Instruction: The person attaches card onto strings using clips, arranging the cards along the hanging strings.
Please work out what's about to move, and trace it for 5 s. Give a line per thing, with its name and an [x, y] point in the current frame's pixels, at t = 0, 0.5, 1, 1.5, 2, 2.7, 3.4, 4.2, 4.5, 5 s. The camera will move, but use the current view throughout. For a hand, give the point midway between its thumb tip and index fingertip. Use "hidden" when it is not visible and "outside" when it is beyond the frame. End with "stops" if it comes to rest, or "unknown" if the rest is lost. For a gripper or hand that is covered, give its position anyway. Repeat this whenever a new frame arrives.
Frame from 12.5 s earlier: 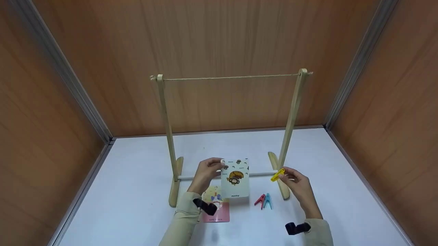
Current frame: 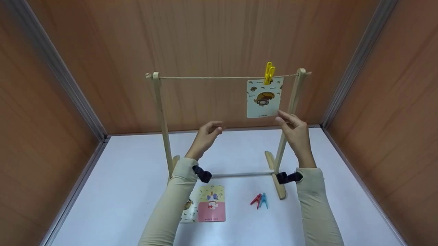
left hand: [219, 126] [212, 146] [209, 162] [205, 171] [204, 178] [203, 184] [203, 189] stops
right hand: [274, 115] [274, 135] [271, 153] [270, 168] [269, 177] [267, 192] [262, 200] stops

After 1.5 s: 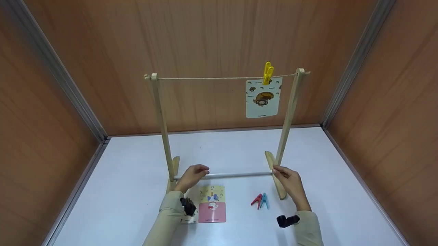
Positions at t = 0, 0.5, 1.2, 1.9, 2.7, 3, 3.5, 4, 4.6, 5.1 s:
left hand: [205, 171] [204, 179] [203, 185] [203, 189] stops
right hand: [270, 168] [269, 177] [267, 192] [263, 200] [260, 203] [260, 203] [260, 203] [262, 202] [263, 202] [266, 200]

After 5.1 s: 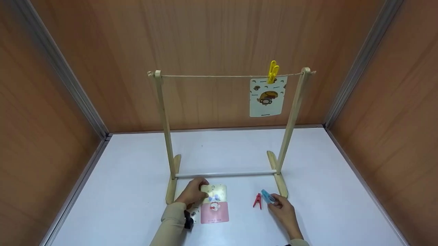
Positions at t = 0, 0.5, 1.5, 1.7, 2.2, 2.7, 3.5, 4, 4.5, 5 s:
pink and yellow cartoon card: [214, 203] [215, 203] [217, 200] [218, 199] [218, 199] [220, 200] [221, 195] [222, 188] [222, 179] [222, 170]
blue clothespin: [268, 197] [269, 197] [269, 198] [270, 198] [269, 197] [269, 198] [269, 192] [268, 186] [265, 179] [263, 173]
left hand: [205, 191] [206, 191] [206, 186] [206, 185] [206, 184] [207, 184] [208, 178] [208, 173] [208, 164] [208, 156]
right hand: [267, 200] [269, 198] [270, 196] [270, 196] [270, 194] [269, 193] [269, 188] [267, 182] [265, 175] [263, 167]

